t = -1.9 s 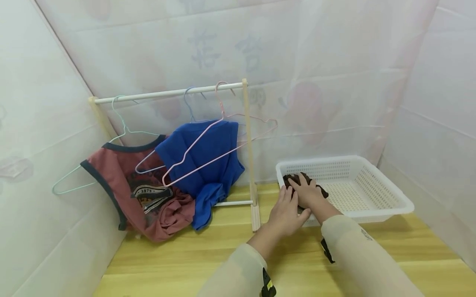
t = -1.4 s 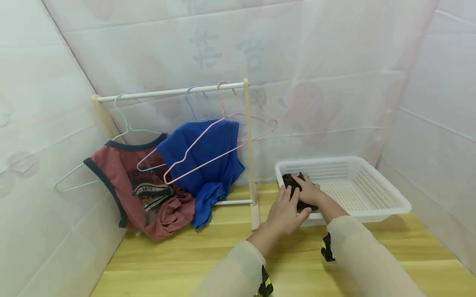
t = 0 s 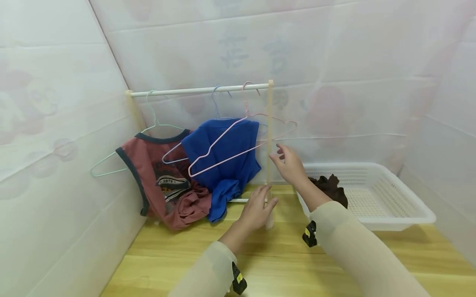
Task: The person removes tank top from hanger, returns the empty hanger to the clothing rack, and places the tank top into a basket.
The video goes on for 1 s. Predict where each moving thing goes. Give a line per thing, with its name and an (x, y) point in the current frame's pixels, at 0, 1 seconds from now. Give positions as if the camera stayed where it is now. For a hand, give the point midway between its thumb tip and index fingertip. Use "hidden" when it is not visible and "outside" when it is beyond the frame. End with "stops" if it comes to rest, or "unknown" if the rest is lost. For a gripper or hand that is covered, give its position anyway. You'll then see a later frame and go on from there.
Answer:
left hand: (279, 193) (204, 173)

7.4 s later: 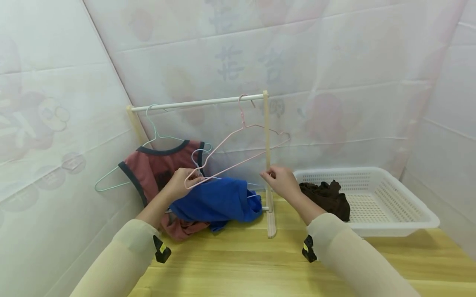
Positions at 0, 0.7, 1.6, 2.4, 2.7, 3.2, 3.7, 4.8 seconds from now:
blue tank top: (219, 201) (220, 208) (225, 205) (232, 202) (230, 204) (224, 208) (229, 210) (244, 211)
light blue hanger: (209, 188) (214, 194) (213, 191) (210, 186) (211, 186) (204, 184) (213, 181) (223, 178)
left hand: (203, 182) (212, 192) (209, 188) (204, 183) (208, 183) (200, 182) (209, 174) (226, 171)
right hand: (266, 177) (236, 192) (257, 187) (273, 181) (266, 186) (254, 191) (250, 190) (216, 202)

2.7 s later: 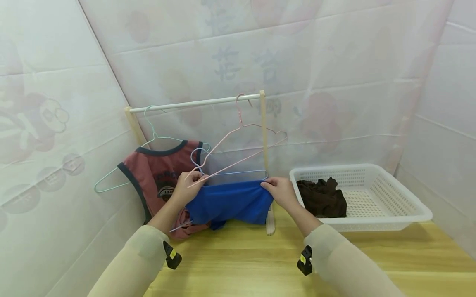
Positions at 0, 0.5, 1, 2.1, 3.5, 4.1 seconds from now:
blue tank top: (229, 203) (224, 207) (229, 208) (243, 209) (233, 212) (233, 214)
light blue hanger: (210, 185) (203, 184) (212, 180) (222, 177) (214, 170) (196, 151)
left hand: (207, 182) (199, 182) (208, 173) (225, 171) (216, 163) (196, 144)
right hand: (265, 184) (252, 190) (249, 188) (216, 201) (236, 236) (239, 237)

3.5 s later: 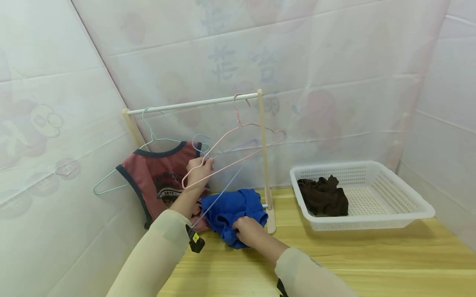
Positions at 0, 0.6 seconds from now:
light blue hanger: (213, 171) (195, 152)
left hand: (215, 163) (195, 145)

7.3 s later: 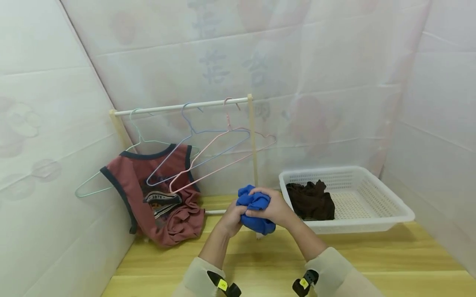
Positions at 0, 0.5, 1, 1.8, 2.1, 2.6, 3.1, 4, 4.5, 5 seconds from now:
blue tank top: (255, 208) (262, 202) (264, 204) (310, 188) (336, 175) (331, 178) (313, 182) (313, 195) stops
white plastic basket: (344, 200) (344, 200) (344, 200) (344, 200) (344, 199) (340, 199) (326, 199) (319, 199) stops
left hand: (258, 209) (259, 193) (266, 191) (308, 190) (332, 220) (324, 234) (309, 235) (301, 235) stops
right hand: (250, 204) (264, 187) (268, 187) (314, 189) (339, 172) (338, 174) (316, 182) (308, 195) stops

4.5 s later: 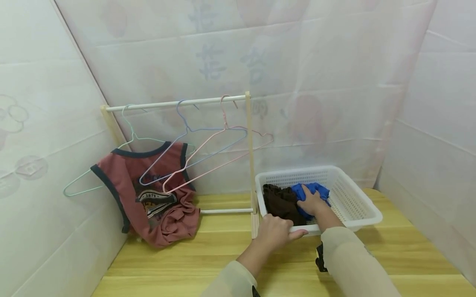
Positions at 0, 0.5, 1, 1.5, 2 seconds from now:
right hand: (306, 195) (306, 195) (306, 195) (288, 176) (250, 139)

